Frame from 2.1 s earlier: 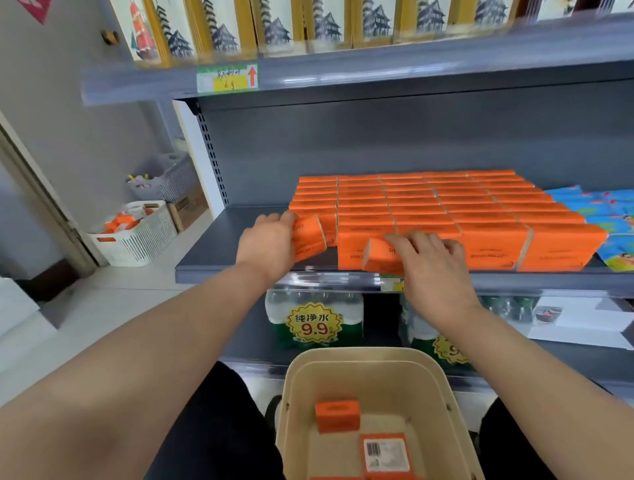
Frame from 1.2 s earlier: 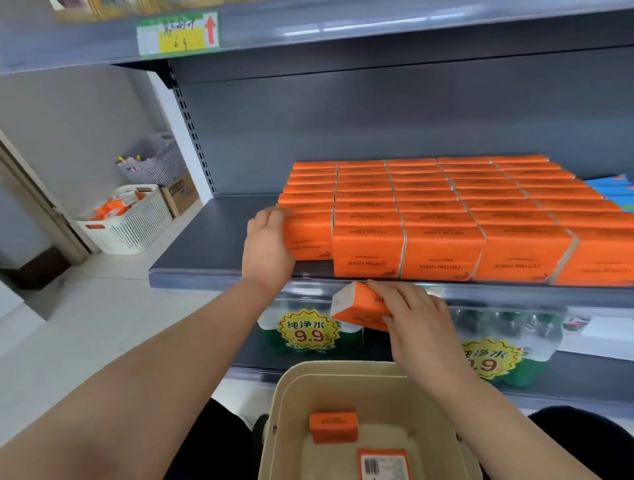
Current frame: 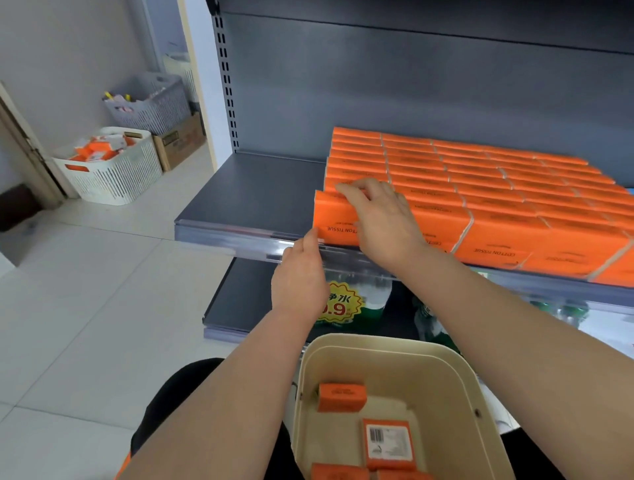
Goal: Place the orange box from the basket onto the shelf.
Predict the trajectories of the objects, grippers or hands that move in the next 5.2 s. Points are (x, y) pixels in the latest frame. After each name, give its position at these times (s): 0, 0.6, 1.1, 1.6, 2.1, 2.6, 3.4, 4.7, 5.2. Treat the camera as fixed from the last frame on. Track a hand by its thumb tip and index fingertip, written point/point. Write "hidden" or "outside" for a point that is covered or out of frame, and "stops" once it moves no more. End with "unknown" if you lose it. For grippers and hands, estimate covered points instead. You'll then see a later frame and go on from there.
orange tissue pack: (342, 397) (342, 397) (342, 397) (342, 397) (343, 392) (350, 408) (351, 354) (252, 198) (293, 132)
orange tissue pack: (387, 442) (387, 442) (387, 442) (385, 434) (384, 427) (387, 426) (391, 374) (367, 175) (364, 115)
left hand: (312, 273)/(314, 225) (367, 342)/(381, 326) (349, 430)/(354, 427) (345, 425)/(353, 424) (349, 402)/(356, 392) (347, 392)/(344, 386) (345, 362)/(345, 341) (226, 192)/(229, 173) (272, 124)/(274, 106)
right hand: (368, 224)/(340, 180) (426, 407)/(397, 373) (417, 448)/(399, 431) (379, 449)/(379, 414) (395, 425)/(381, 407) (402, 427)/(387, 403) (408, 393)/(394, 362) (382, 192)/(380, 149) (387, 124)/(374, 89)

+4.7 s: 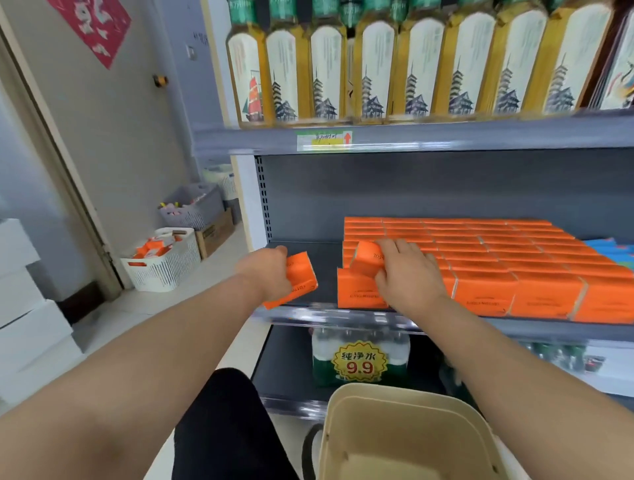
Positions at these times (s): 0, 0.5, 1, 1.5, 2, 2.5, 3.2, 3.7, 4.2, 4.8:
orange tissue pack: (294, 278) (315, 226) (327, 229) (325, 230) (325, 219) stops
orange tissue pack: (371, 257) (367, 220) (372, 227) (356, 221) (321, 246) (328, 241) (324, 235) stops
left hand: (281, 276)/(281, 264) (301, 224)/(302, 212) (312, 219)/(319, 214) (304, 219)/(311, 207) (298, 241)/(303, 231) (300, 242)/(301, 232) (336, 290)/(336, 287) (340, 301)/(333, 279) (341, 478)/(350, 464) outside
right hand: (381, 267)/(377, 240) (381, 218)/(369, 196) (390, 215)/(367, 195) (367, 207)/(349, 190) (325, 226)/(314, 217) (344, 231)/(334, 215) (402, 308)/(383, 285) (427, 351)/(410, 328) outside/(409, 468) outside

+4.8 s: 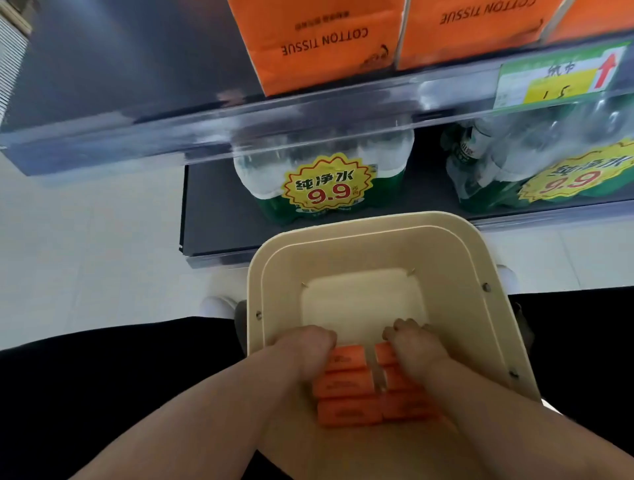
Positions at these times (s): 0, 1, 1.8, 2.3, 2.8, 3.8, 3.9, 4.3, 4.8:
orange tissue pack: (343, 358) (348, 347) (330, 291) (288, 219) outside outside outside outside outside
orange tissue pack: (390, 353) (392, 335) (382, 307) (396, 246) hidden outside outside outside outside
left hand: (322, 349)/(326, 346) (340, 346)/(340, 330) (314, 304)/(310, 281) (271, 254)/(244, 214) outside outside outside outside outside
right hand: (402, 344)/(386, 331) (399, 339)/(393, 316) (401, 308)/(385, 283) (436, 242)/(413, 174) unknown

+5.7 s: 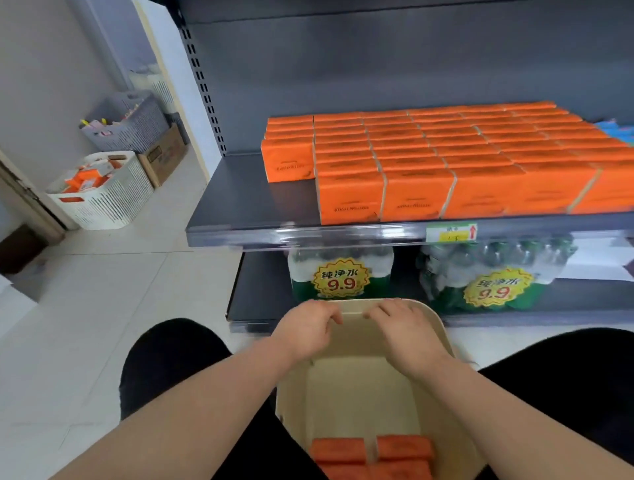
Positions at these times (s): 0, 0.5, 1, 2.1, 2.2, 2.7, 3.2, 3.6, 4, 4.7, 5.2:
orange tissue pack: (338, 449) (338, 449) (338, 449) (351, 443) (352, 437) (350, 405) (340, 336) (321, 241) (270, 163) (299, 145) (232, 139)
orange tissue pack: (403, 446) (403, 446) (390, 447) (384, 414) (383, 413) (383, 406) (376, 351) (382, 232) (361, 135) (361, 137) (257, 148)
left hand: (324, 319)/(341, 316) (331, 388)/(343, 384) (337, 395)/(346, 392) (340, 433)/(343, 422) (347, 433)/(342, 415) (336, 414)/(337, 396) (330, 349)/(329, 325) (310, 252)/(308, 224) (244, 178)/(249, 159) (273, 160)/(280, 141) (234, 198)/(228, 167)
right hand: (390, 332)/(361, 305) (407, 407)/(386, 392) (403, 431)/(391, 418) (401, 410)/(391, 398) (398, 411)/(389, 398) (399, 401)/(388, 390) (395, 360)/(385, 339) (409, 249)/(399, 212) (398, 142)/(377, 107) (390, 142)/(367, 107) (278, 140)/(253, 110)

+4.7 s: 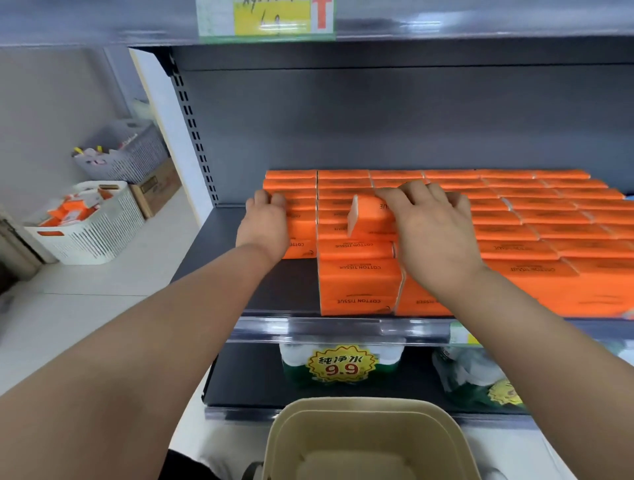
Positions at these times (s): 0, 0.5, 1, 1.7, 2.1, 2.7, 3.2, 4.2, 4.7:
orange tissue pack: (297, 236) (283, 217) stops
orange tissue pack: (373, 217) (248, 220) (282, 249) (281, 269) stops
orange tissue pack: outside outside outside outside outside outside outside outside (332, 462)
left hand: (267, 229)/(276, 205) (214, 281)/(210, 242) (240, 285)/(230, 240) (331, 436)/(335, 412) outside outside outside outside outside/(318, 443)
right hand: (410, 228)/(384, 184) (272, 216)/(243, 181) (290, 238)/(272, 216) (389, 449)/(364, 411) outside outside outside outside outside/(383, 463)

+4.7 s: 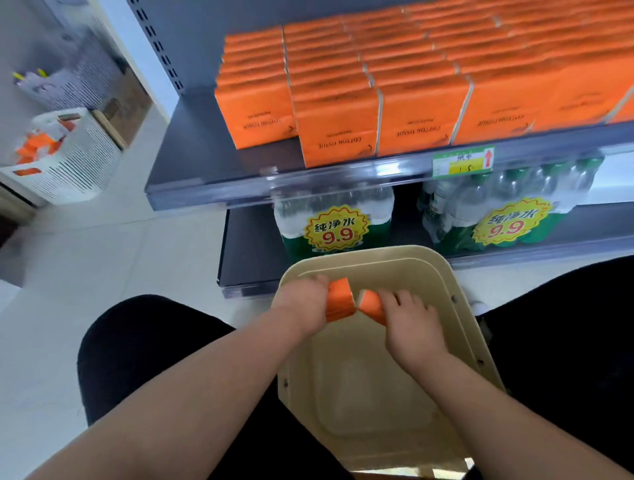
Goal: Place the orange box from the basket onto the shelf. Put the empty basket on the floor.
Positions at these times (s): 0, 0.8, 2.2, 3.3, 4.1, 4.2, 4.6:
orange tissue pack: (336, 299) (251, 106) (248, 99) stops
orange tissue pack: (374, 306) (349, 33) (246, 135) (264, 145) stops
beige plastic basket: (381, 358) (381, 358) (381, 358) (375, 345) (601, 342) (633, 333) outside
left hand: (320, 309)/(321, 284) (208, 111)/(204, 81) (220, 181)/(219, 136) (295, 317)/(285, 277) (469, 313)/(476, 283) (491, 307)/(499, 282) (527, 291)/(547, 289)
right hand: (394, 319)/(378, 288) (400, 50)/outside (262, 124)/(214, 85) (432, 317)/(427, 288) (534, 302)/(536, 275) (555, 295)/(561, 274) (607, 297)/(613, 282)

